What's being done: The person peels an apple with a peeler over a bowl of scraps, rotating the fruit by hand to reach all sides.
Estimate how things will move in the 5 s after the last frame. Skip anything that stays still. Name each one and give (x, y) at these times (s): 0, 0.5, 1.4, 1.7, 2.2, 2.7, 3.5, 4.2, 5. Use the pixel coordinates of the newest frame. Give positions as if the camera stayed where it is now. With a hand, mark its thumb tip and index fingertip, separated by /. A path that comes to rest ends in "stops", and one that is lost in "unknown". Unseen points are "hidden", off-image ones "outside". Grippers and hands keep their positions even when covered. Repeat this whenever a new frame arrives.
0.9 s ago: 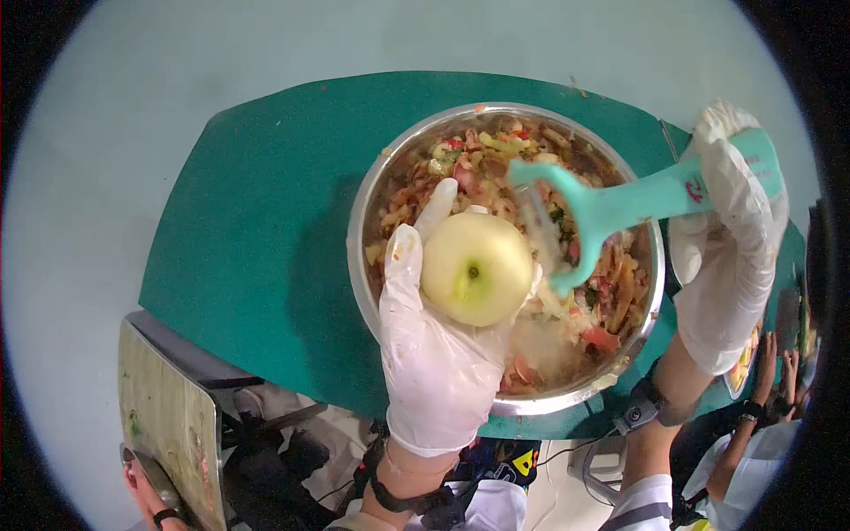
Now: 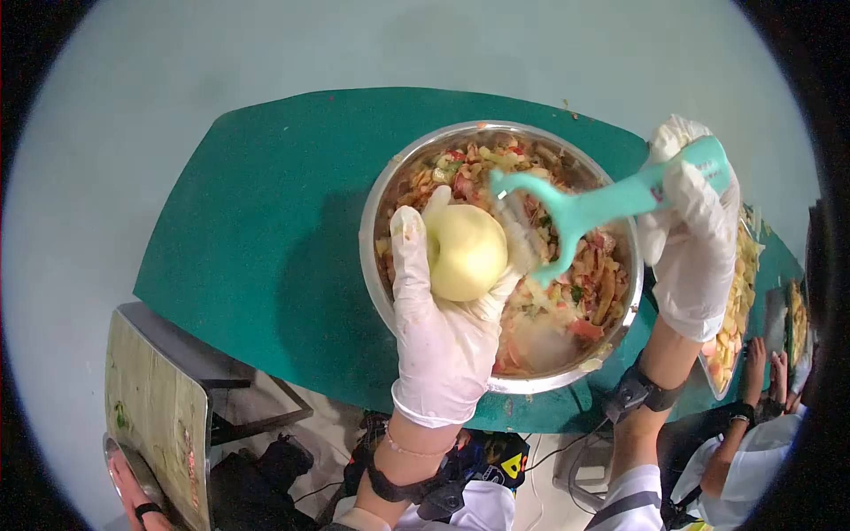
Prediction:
peeled pale yellow apple: (464, 252) (493, 249) (492, 253) (487, 268) (495, 248) (506, 265) (482, 253) (497, 249) (514, 253)
mint green Y-shaped peeler: (595, 208) (608, 209) (613, 194) (585, 265) (578, 218) (614, 211) (601, 208) (621, 186) (605, 199)
left hand: (388, 222)/(434, 193) (451, 225)/(466, 201) (433, 224)/(497, 198) (432, 234)/(498, 210) (451, 228)/(468, 204) (468, 234)/(496, 217) (413, 214)/(495, 205) (431, 218)/(505, 189) (451, 218)/(502, 202)
right hand: (678, 172)/(652, 136) (686, 168)/(655, 138) (683, 153)/(656, 130) (691, 207)/(658, 168) (651, 162)/(624, 138) (685, 151)/(656, 130) (687, 169)/(666, 137) (686, 138)/(662, 127) (671, 144)/(643, 134)

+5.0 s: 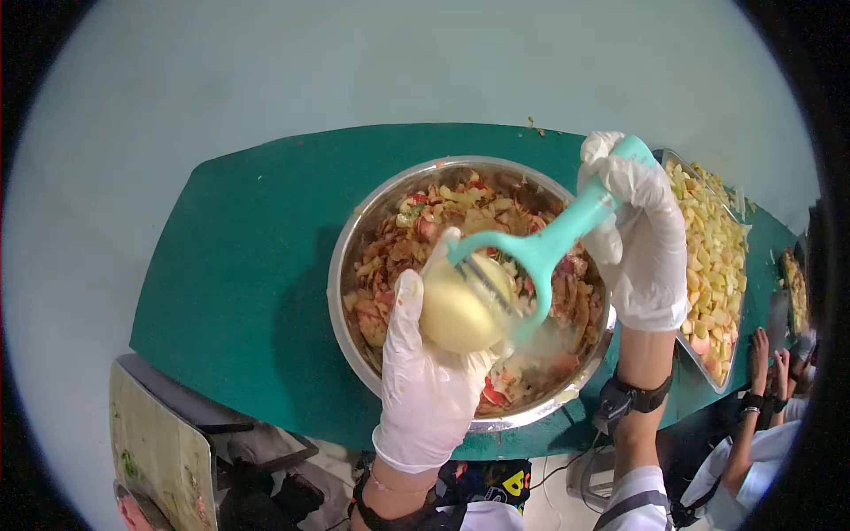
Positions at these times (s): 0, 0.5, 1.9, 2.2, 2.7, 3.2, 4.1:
peeled pale yellow apple: (466, 304) (465, 324) (451, 307) (446, 304) (456, 320) (446, 334) (452, 313)
mint green Y-shaped peeler: (552, 240) (562, 224) (549, 203) (530, 214) (540, 223) (561, 224) (570, 219)
left hand: (398, 280)/(452, 253) (390, 291)/(453, 268) (384, 283)/(443, 255) (381, 282)/(435, 253) (388, 291)/(437, 268) (364, 301)/(446, 273) (390, 288)/(440, 251)
right hand: (621, 169)/(591, 162) (624, 151)/(595, 149) (623, 152)/(590, 149) (598, 156)/(567, 159) (604, 160)/(573, 162) (632, 161)/(595, 158) (647, 170)/(621, 149)

